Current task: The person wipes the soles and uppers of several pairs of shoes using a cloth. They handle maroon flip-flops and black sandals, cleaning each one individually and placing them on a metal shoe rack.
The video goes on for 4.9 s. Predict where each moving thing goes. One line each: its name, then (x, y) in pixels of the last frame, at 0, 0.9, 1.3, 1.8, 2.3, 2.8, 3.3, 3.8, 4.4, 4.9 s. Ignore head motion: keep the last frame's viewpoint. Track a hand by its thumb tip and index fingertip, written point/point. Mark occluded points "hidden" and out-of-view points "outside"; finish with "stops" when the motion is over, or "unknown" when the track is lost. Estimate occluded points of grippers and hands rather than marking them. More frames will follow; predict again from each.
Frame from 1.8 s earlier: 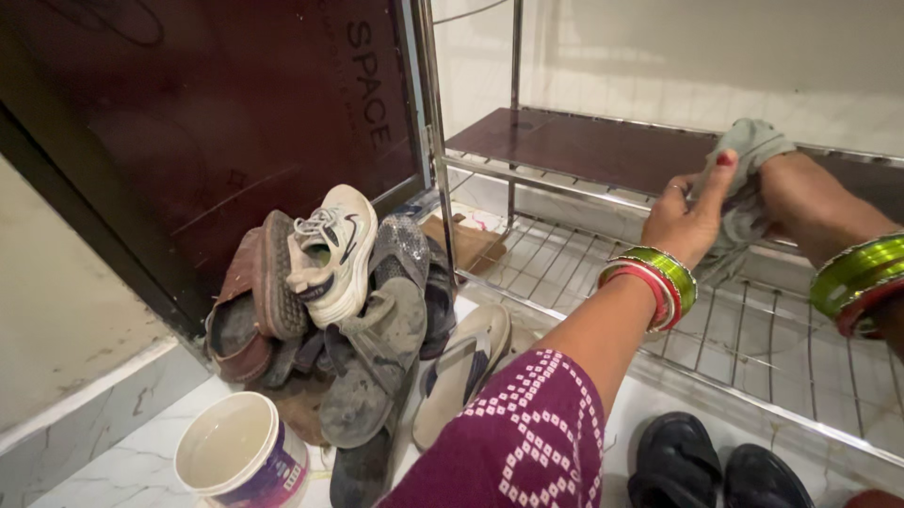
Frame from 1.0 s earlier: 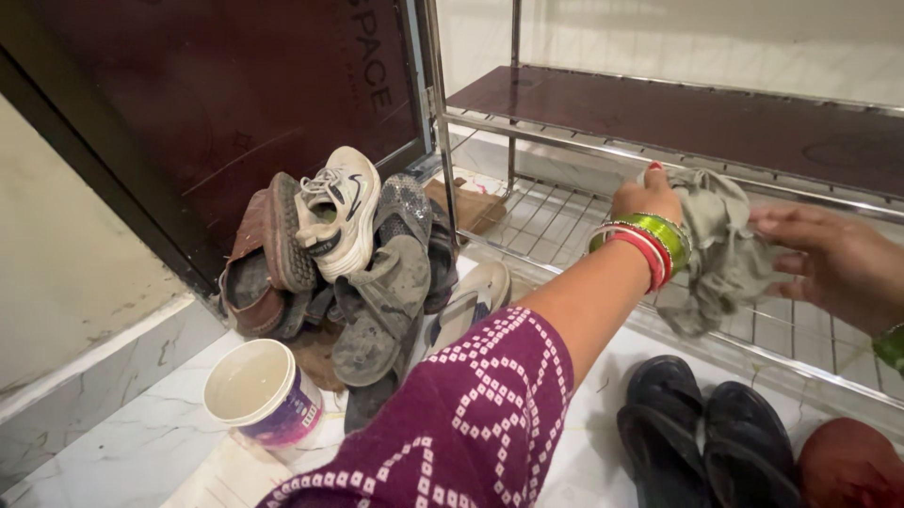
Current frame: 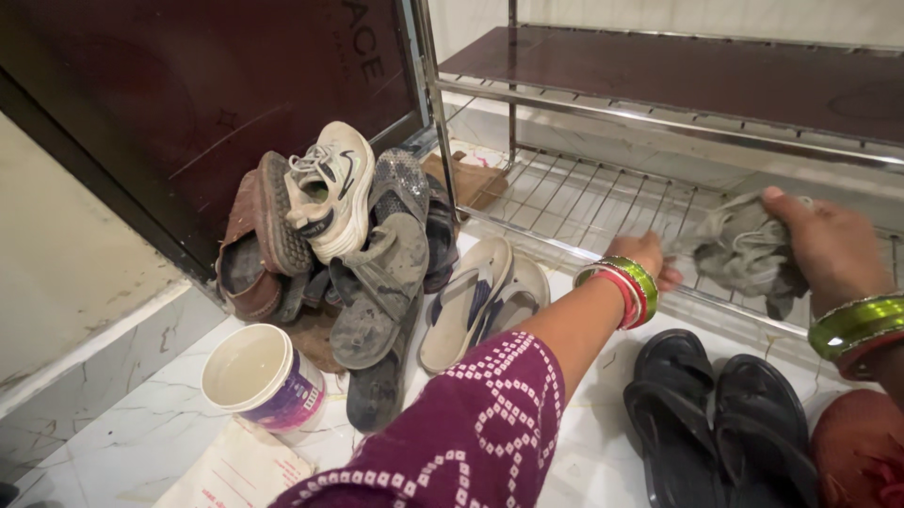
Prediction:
grey-green cleaning cloth: (749, 251) (720, 321) (726, 319) (715, 281) (729, 108) outside outside outside outside outside
black sandal: (672, 421) (686, 429) (678, 421) (627, 324) (671, 228) (883, 55) hidden hidden hidden hidden
left hand: (655, 230)/(669, 259) (649, 404)/(675, 380) (664, 387)/(692, 370) (656, 296)/(658, 241) (692, 87)/outside outside outside outside outside outside
right hand: (775, 195)/(768, 222) (721, 285)/(750, 289) (714, 281)/(749, 287) (711, 235)/(707, 244) (682, 167)/(709, 77) outside outside outside outside outside

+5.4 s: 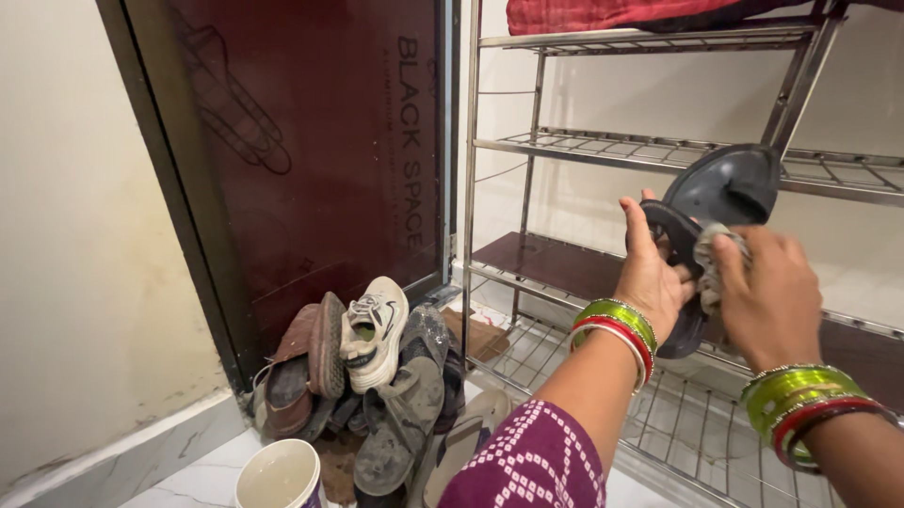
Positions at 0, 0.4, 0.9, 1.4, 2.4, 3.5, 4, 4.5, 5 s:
grey-green cleaning cloth: (710, 261) (685, 257) (728, 236) (716, 269) (693, 268) (672, 273) (682, 264) (671, 238) (668, 239)
black sandal: (696, 237) (709, 235) (696, 255) (695, 254) (651, 260) (656, 243) (667, 238) (671, 231) (669, 231)
left hand: (617, 198)/(647, 190) (630, 203)/(661, 198) (654, 224)/(673, 213) (680, 234)/(653, 207) (651, 229)/(667, 254) (598, 234)/(598, 240) (616, 227)/(615, 230) (640, 229)/(647, 225) (642, 232)/(643, 225)
right hand: (718, 241)/(732, 242) (683, 254)/(688, 226) (747, 214)/(764, 194) (708, 286)/(723, 257) (684, 293)/(690, 245) (648, 280)/(686, 278) (659, 273)/(699, 267) (660, 263)/(655, 225) (659, 266)/(667, 233)

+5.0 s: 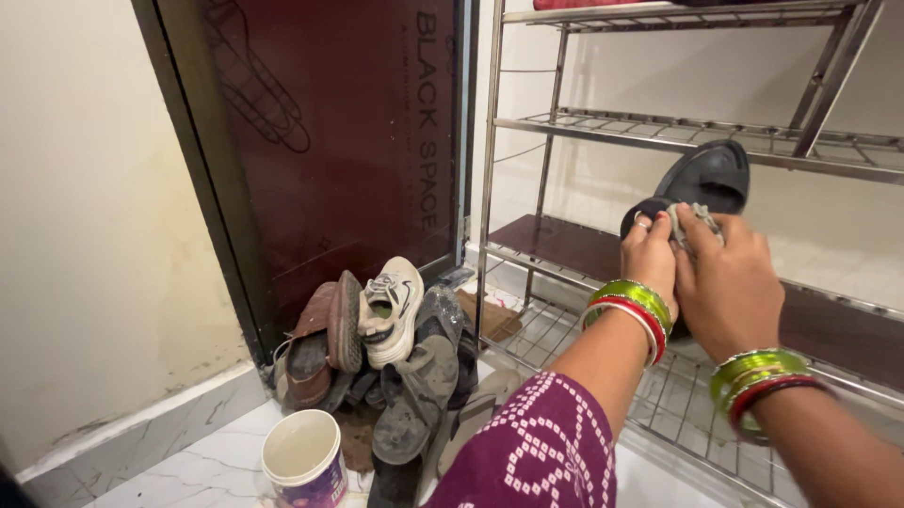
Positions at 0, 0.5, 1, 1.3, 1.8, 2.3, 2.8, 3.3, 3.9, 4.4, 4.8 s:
grey-green cleaning cloth: (689, 222) (715, 241) (709, 251) (725, 244) (703, 250) (686, 211) (663, 202) (700, 213) (686, 231) (694, 231) (686, 216)
black sandal: (689, 214) (695, 227) (692, 244) (705, 244) (678, 235) (676, 249) (692, 270) (649, 259) (701, 265) (649, 221) (659, 217)
left hand: (661, 215)/(662, 209) (664, 207)/(682, 216) (654, 205)/(678, 232) (686, 199)/(694, 234) (629, 210)/(650, 214) (638, 176)/(671, 193) (641, 194)/(684, 209) (656, 195)/(692, 228) (646, 204)/(675, 219) (651, 219)/(644, 222) (628, 198)/(672, 213)
right hand: (678, 248)/(688, 215) (711, 238)/(725, 216) (701, 254)/(719, 236) (697, 249)/(733, 234) (682, 249)/(707, 245) (674, 238)/(677, 202) (670, 220)/(661, 202) (697, 224)/(725, 216) (675, 247)/(691, 219) (705, 227)/(730, 218) (678, 230)/(684, 201)

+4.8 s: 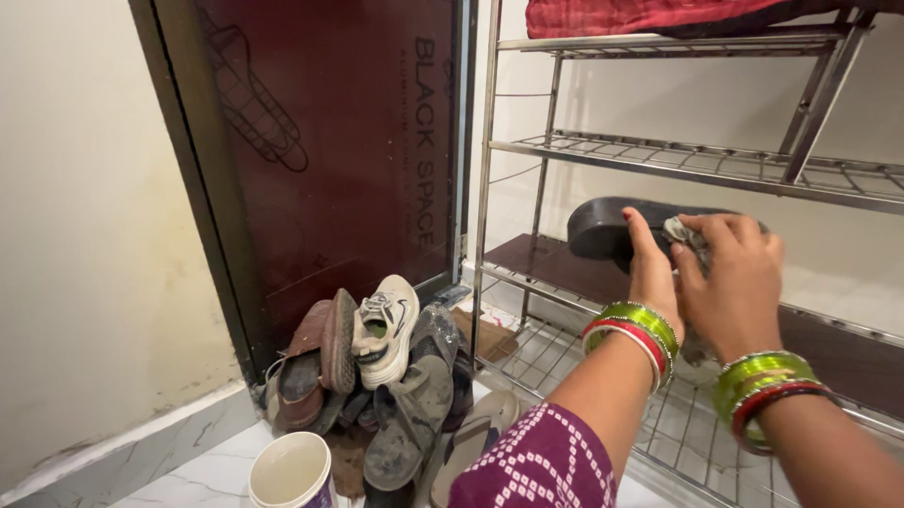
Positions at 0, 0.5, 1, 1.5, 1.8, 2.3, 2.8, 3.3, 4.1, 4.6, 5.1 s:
grey-green cleaning cloth: (684, 237) (709, 229) (694, 228) (700, 268) (658, 238) (659, 243) (723, 309) (704, 257) (687, 234) (695, 266) (682, 361)
black sandal: (657, 237) (665, 240) (661, 237) (659, 240) (679, 246) (638, 244) (627, 240) (653, 246) (643, 244) (666, 253) (686, 286)
left hand: (626, 219)/(670, 233) (634, 222)/(681, 240) (633, 215)/(678, 232) (627, 221)/(677, 227) (622, 223)/(663, 225) (596, 223)/(653, 241) (581, 215)/(638, 227) (631, 222)/(668, 246) (654, 209)/(652, 223) (648, 231)/(643, 229) (633, 269)/(605, 276)
right hand: (676, 251)/(682, 223) (714, 228)/(724, 216) (696, 229)/(699, 214) (706, 232)/(705, 215) (667, 258)/(651, 231) (669, 273)/(666, 235) (735, 285)/(740, 277) (708, 261)/(711, 243) (682, 287)/(688, 250) (661, 298)/(698, 242) (676, 331)/(676, 297)

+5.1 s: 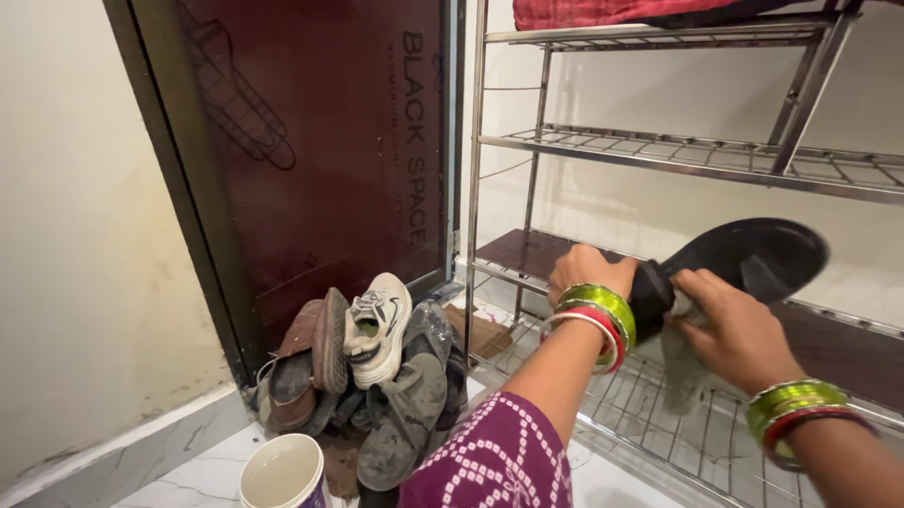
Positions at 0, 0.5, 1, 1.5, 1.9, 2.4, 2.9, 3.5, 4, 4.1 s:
grey-green cleaning cloth: (682, 356) (707, 377) (684, 230) (747, 245) (723, 257) (745, 308) (717, 277) (725, 348) (717, 338) (724, 296)
black sandal: (685, 279) (670, 303) (677, 324) (699, 332) (695, 344) (684, 350) (683, 357) (679, 348) (670, 341) (673, 349)
left hand: (632, 262)/(603, 270) (653, 275)/(621, 267) (661, 285)/(639, 281) (686, 292)/(656, 284) (690, 274)/(664, 258) (681, 277)/(657, 264) (678, 281)/(656, 271) (671, 281)/(653, 269) (669, 278)/(651, 269) (676, 281)/(659, 268)
right hand: (676, 325)/(675, 290) (690, 342)/(674, 302) (690, 278)/(682, 227) (742, 273)/(749, 251) (709, 285)/(732, 258) (736, 272)/(745, 271) (693, 280)/(721, 250) (705, 284)/(728, 301) (680, 290)/(726, 297) (683, 292)/(727, 298)

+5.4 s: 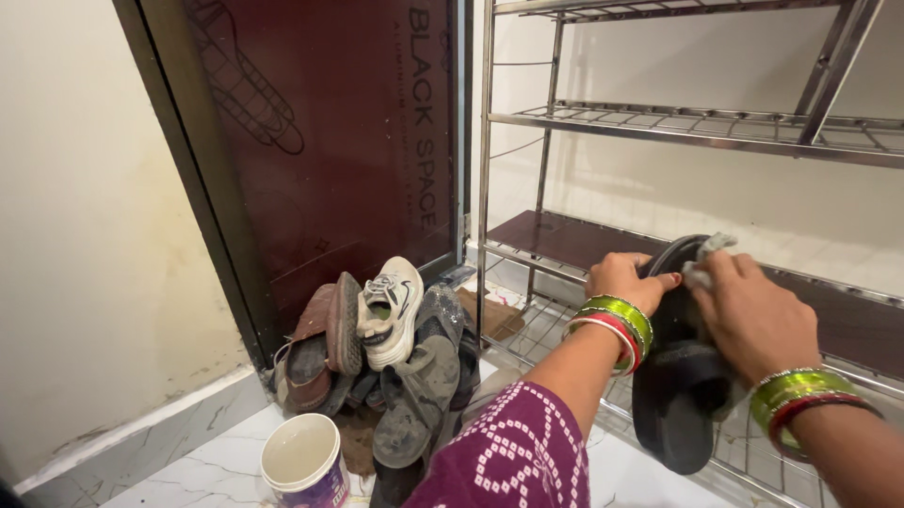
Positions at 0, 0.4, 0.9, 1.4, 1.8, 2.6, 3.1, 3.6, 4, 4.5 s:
grey-green cleaning cloth: (706, 262) (721, 323) (711, 372) (732, 374) (731, 392) (726, 413) (633, 374) (641, 383) (632, 394) (659, 371)
black sandal: (679, 356) (674, 346) (661, 357) (679, 349) (683, 363) (672, 397) (657, 436) (644, 443) (647, 432) (650, 422)
left hand: (679, 276)/(661, 267) (670, 274)/(643, 266) (637, 296)/(616, 292) (625, 311)/(615, 353) (632, 364)/(661, 384) (661, 426)/(642, 402) (650, 452)/(630, 437) (640, 448)/(622, 431) (635, 448)/(617, 424) (644, 436)/(622, 416)
right hand: (693, 289)/(708, 270) (685, 278)/(728, 276) (693, 297)/(735, 314) (724, 297)/(763, 313) (719, 320)/(760, 340) (707, 349)/(739, 364) (631, 388)/(633, 372) (655, 402)/(652, 381) (650, 429)/(627, 403) (662, 379)/(670, 362)

